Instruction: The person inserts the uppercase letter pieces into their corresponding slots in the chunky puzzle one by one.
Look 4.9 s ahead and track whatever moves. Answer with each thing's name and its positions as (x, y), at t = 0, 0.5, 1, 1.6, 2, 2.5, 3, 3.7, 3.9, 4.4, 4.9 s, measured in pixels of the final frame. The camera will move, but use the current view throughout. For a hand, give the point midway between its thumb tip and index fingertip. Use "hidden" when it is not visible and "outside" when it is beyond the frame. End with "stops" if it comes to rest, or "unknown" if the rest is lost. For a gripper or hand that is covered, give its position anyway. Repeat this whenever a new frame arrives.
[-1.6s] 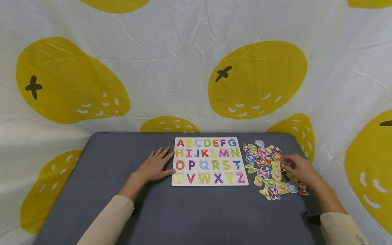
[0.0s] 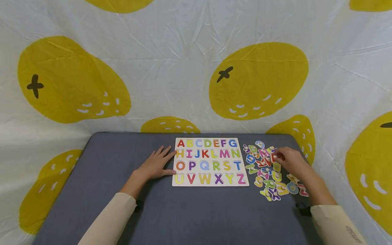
red letter A piece: (274, 156) (240, 151) (207, 146) (183, 142) stops
right hand: (278, 159) (245, 151) (211, 147) (186, 142) (184, 143) (184, 143) (194, 140) (243, 150) (257, 155) (278, 165) (280, 168)

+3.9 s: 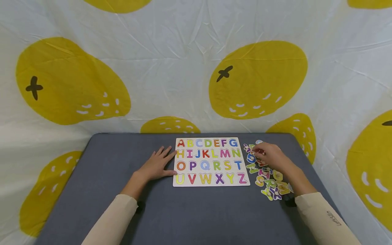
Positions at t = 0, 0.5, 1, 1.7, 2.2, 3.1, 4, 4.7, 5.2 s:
yellow letter B piece: (277, 166) (277, 166) (277, 166) (255, 152) (227, 149) (191, 143) stops
right hand: (258, 154) (278, 165) (281, 167) (259, 154) (233, 152) (196, 145) (195, 143) (224, 142) (256, 141)

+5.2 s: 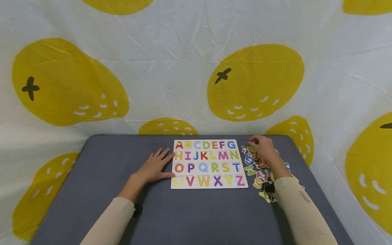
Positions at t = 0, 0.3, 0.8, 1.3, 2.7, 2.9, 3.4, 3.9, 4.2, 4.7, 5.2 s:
light blue letter C piece: (257, 145) (257, 144) (257, 144) (239, 142) (197, 145) stops
right hand: (254, 143) (263, 144) (263, 144) (245, 142) (199, 145) (199, 145) (200, 143) (219, 141) (237, 141) (255, 147) (256, 150)

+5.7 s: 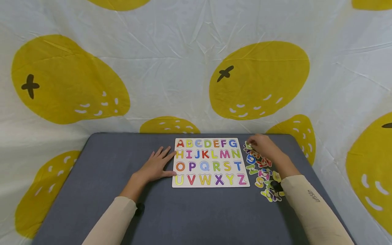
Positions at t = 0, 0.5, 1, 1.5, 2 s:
green letter D piece: (248, 145) (235, 145) (213, 144) (207, 144) (207, 143)
right hand: (254, 145) (239, 144) (217, 143) (210, 143) (209, 143)

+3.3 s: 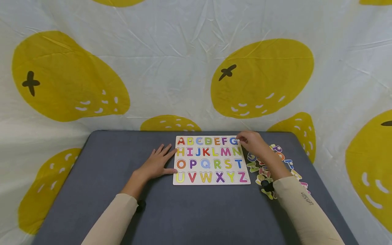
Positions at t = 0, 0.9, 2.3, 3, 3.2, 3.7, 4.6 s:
orange letter E piece: hidden (257, 152) (236, 144) (219, 141) stops
right hand: (243, 141) (261, 152) (239, 144) (222, 142) (220, 142) (219, 142) (242, 139)

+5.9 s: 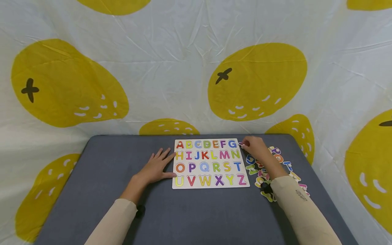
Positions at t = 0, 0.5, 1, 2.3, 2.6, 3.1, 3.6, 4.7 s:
purple letter F piece: (243, 146) (234, 144) (224, 143) stops
right hand: (247, 146) (239, 144) (228, 144) (226, 144) (226, 144) (236, 144) (256, 154) (252, 157)

